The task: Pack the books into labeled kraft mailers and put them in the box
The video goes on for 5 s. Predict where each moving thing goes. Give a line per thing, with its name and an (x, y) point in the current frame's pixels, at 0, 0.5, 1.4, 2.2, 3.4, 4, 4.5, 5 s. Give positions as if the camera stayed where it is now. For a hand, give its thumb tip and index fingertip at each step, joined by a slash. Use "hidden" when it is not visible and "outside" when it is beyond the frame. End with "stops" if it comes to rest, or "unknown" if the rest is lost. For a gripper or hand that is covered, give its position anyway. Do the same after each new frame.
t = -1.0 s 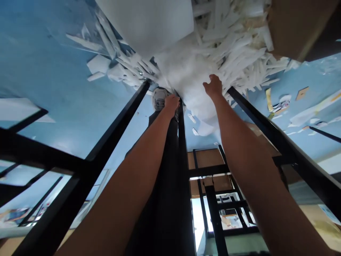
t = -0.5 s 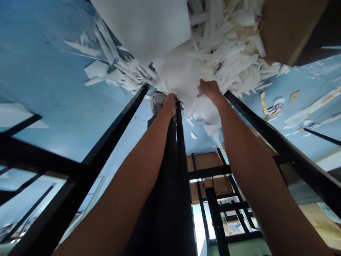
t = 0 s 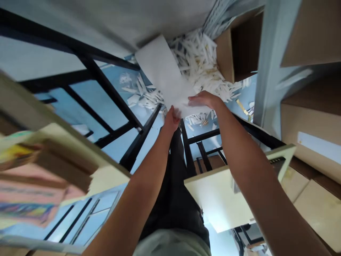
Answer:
white foam wrapping sheet: (180, 97) (217, 126) hidden outside (238, 209) stops
small black book with red title: (277, 166) (277, 166) (277, 166) (277, 166) (277, 166) (247, 163) (296, 187) (244, 217)
left hand: (173, 105)/(174, 106) (165, 115)/(169, 120) outside (249, 246)/(239, 247) (224, 186)/(233, 176) (241, 154)/(248, 137) (289, 175)/(295, 169) (245, 207)/(236, 193)
right hand: (183, 102)/(191, 102) (253, 71)/(245, 101) outside (279, 252)/(275, 250) (240, 198)/(236, 192) (224, 177)/(219, 176) (227, 177)/(221, 178) (239, 207)/(229, 202)

